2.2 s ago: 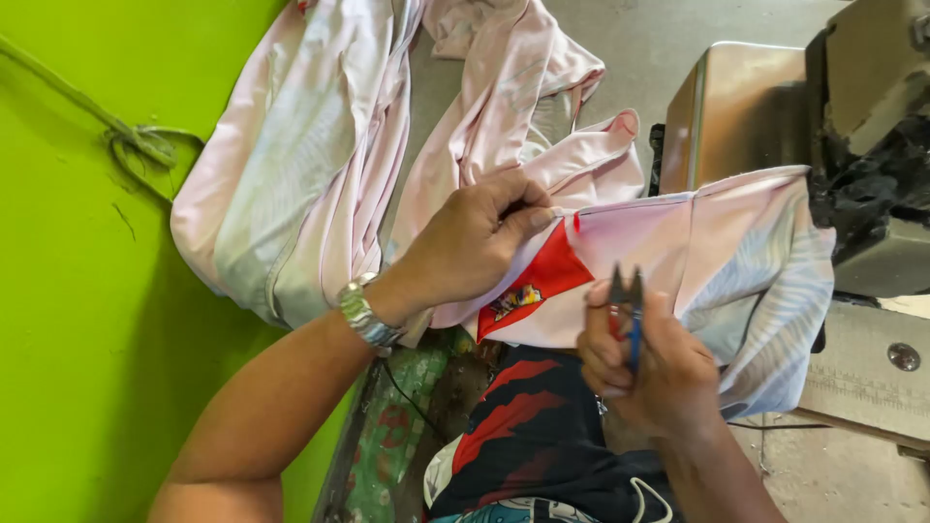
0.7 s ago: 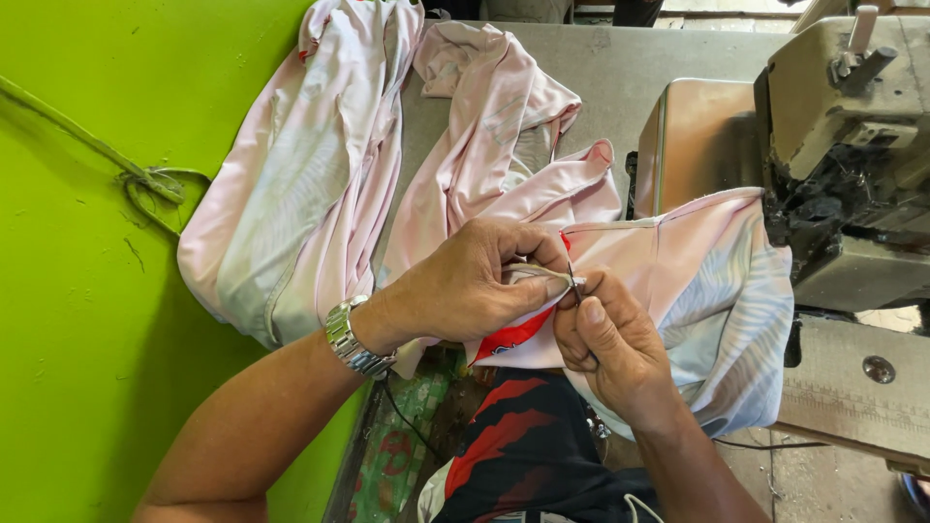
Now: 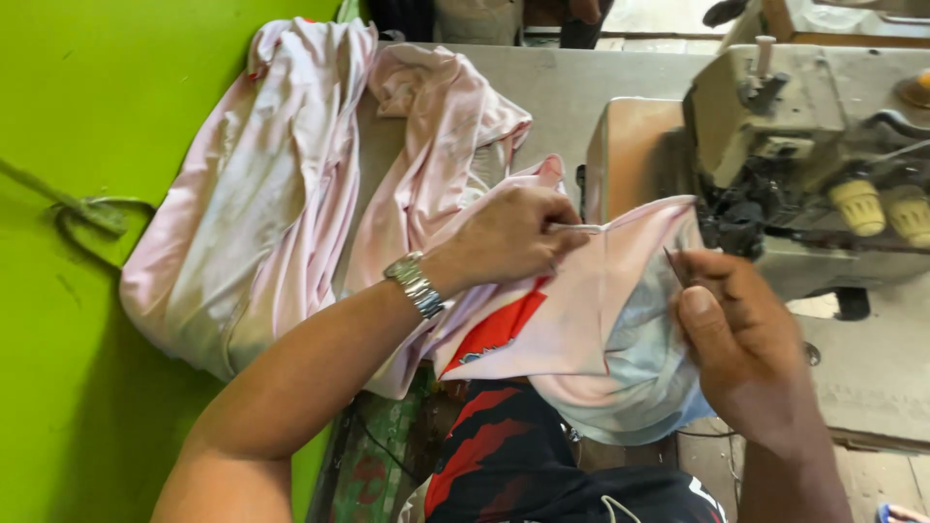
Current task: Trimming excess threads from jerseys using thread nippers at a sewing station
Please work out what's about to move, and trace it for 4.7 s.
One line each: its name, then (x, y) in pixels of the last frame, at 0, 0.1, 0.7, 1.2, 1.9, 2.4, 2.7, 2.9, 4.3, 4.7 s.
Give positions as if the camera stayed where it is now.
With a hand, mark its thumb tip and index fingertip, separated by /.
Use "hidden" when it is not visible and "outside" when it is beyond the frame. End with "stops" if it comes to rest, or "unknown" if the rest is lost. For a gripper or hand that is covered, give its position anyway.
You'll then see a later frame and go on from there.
thread nippers with blue and red handles: (677, 272) (665, 300) (639, 252) (651, 238) (634, 244) (639, 250) (647, 247) (667, 251) (635, 238) (724, 351)
left hand: (587, 237)/(571, 244) (586, 221)/(576, 233) (625, 201)/(632, 210) (617, 209)/(626, 214) (633, 227)/(640, 229) (637, 245)/(643, 245) (637, 246)/(644, 248) (632, 246)/(641, 249) (632, 229)/(645, 233) (610, 284)/(604, 283)
right hand: (691, 291)/(681, 263) (682, 279)/(627, 275) (660, 232)/(601, 232) (667, 227)/(628, 226) (651, 250)/(614, 242) (658, 267)/(625, 255) (662, 265)/(625, 260) (683, 260)/(641, 260) (648, 259)/(613, 255) (752, 306)/(737, 321)

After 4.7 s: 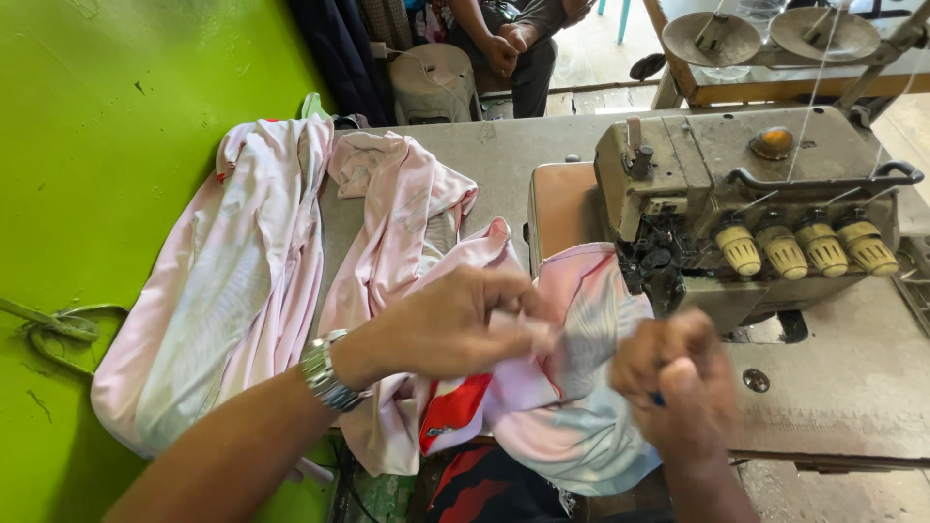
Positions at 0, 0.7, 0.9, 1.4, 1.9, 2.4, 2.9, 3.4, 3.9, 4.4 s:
thread nippers with blue and red handles: (657, 395) (684, 403) (698, 428) (699, 417) outside outside (713, 489) (702, 460) (700, 482) (709, 500)
pink and pale blue jersey: (530, 378) (522, 290) (515, 288) (527, 309) (520, 315) (522, 316) (523, 324) (525, 293) stops
left hand: (540, 345)/(539, 343) (570, 359)/(579, 307) (591, 321)/(595, 283) (573, 299)/(597, 298) (649, 354)/(647, 314) (643, 331)/(637, 283) (612, 253)/(615, 218) (589, 186)/(596, 158) (658, 382)/(646, 338) (678, 402)/(657, 357)
right hand: (672, 351)/(665, 366) (642, 404)/(637, 406) (668, 442)/(668, 452) (660, 418)/(668, 423) (652, 522)/outside (676, 522)/outside (656, 486)/(653, 490) (650, 456)/(654, 457) (645, 481)/(636, 478) (649, 493)/(657, 493)

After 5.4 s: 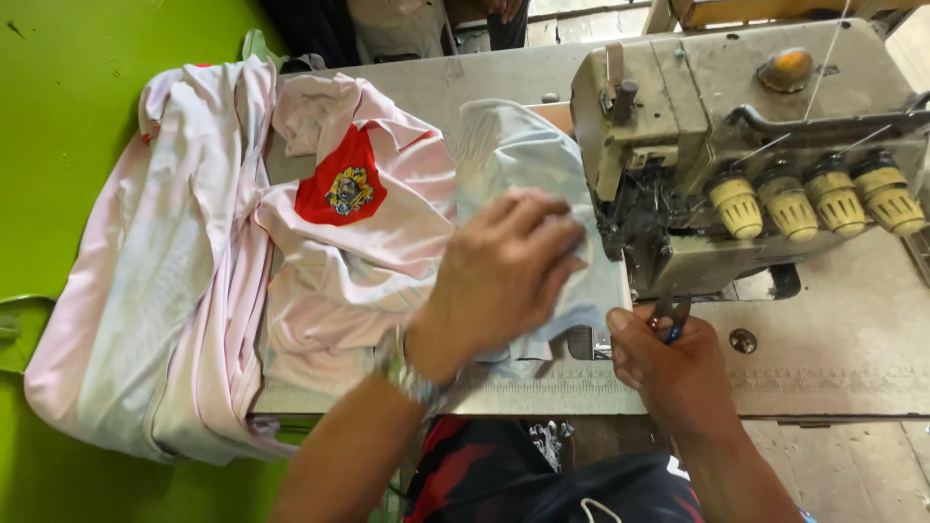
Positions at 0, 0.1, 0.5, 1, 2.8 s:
thread nippers with blue and red handles: (668, 321) (668, 323) (669, 333) (665, 331) (620, 294)
pink and pale blue jersey: (443, 225) (446, 223) (449, 241) (439, 233) (380, 314)
left hand: (587, 251)/(579, 231) (593, 314)/(607, 306) (572, 325)/(604, 314) (560, 282)/(594, 265) outside
right hand: (613, 314)/(623, 343) (614, 318)/(618, 349) (621, 326)/(619, 342) (615, 326)/(601, 340) (602, 307)/(601, 265)

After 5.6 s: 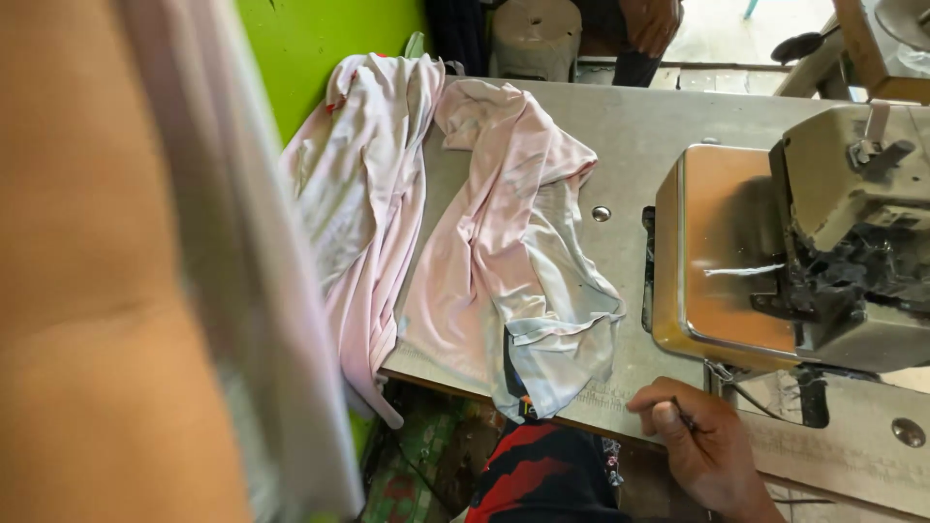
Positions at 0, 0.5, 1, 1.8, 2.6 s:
thread nippers with blue and red handles: (683, 417) (705, 431) (741, 471) outside (857, 503)
pink and pale blue jersey: (501, 247) (498, 257) (508, 302) (565, 389) (584, 384)
right hand: (662, 403)/(629, 410) (679, 415)/(641, 407) (601, 413)/(577, 383) outside/(732, 520) (824, 500)/(798, 424)

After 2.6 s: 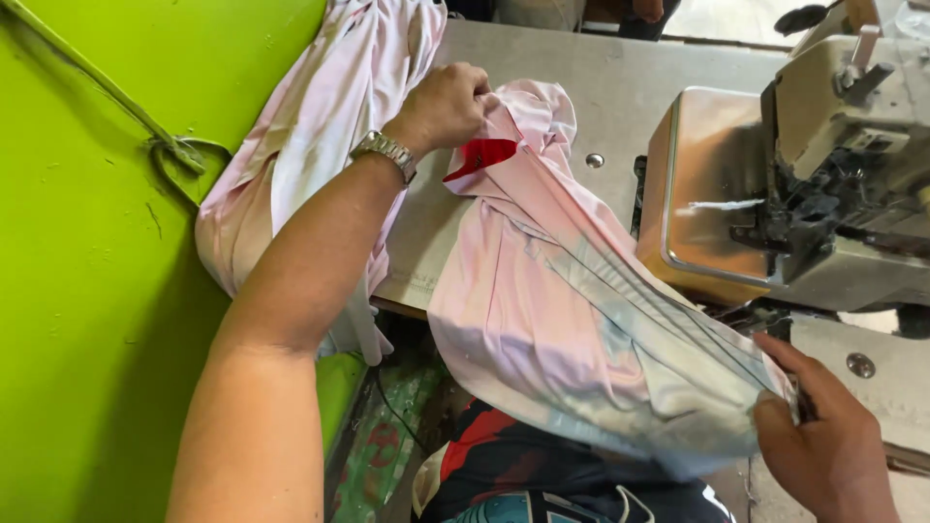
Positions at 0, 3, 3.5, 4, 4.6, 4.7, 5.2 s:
thread nippers with blue and red handles: (804, 405) hidden hidden hidden (781, 219) (798, 226) (823, 217)
pink and pale blue jersey: (567, 305) hidden (656, 144) (647, 273) (592, 291) (591, 290) (565, 299)

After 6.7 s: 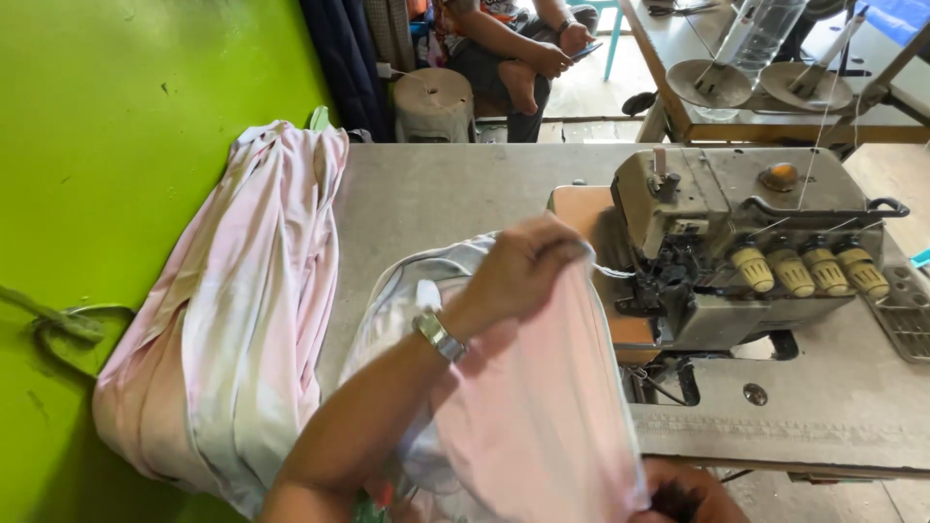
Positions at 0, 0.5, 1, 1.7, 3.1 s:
thread nippers with blue and red handles: (674, 503) (665, 417) (659, 410) (671, 447) (699, 441)
pink and pale blue jersey: (509, 392) (491, 373) (506, 370) (499, 362) (535, 379)
left hand: (577, 246)/(580, 250) (659, 342)/(657, 345) (648, 322)/(649, 324) (633, 349)/(656, 341) (644, 317)/(650, 298)
right hand: (622, 511)/(641, 506) (623, 411)/(632, 417) (616, 401)/(613, 407) (629, 439)/(631, 454) (647, 429)/(644, 432)

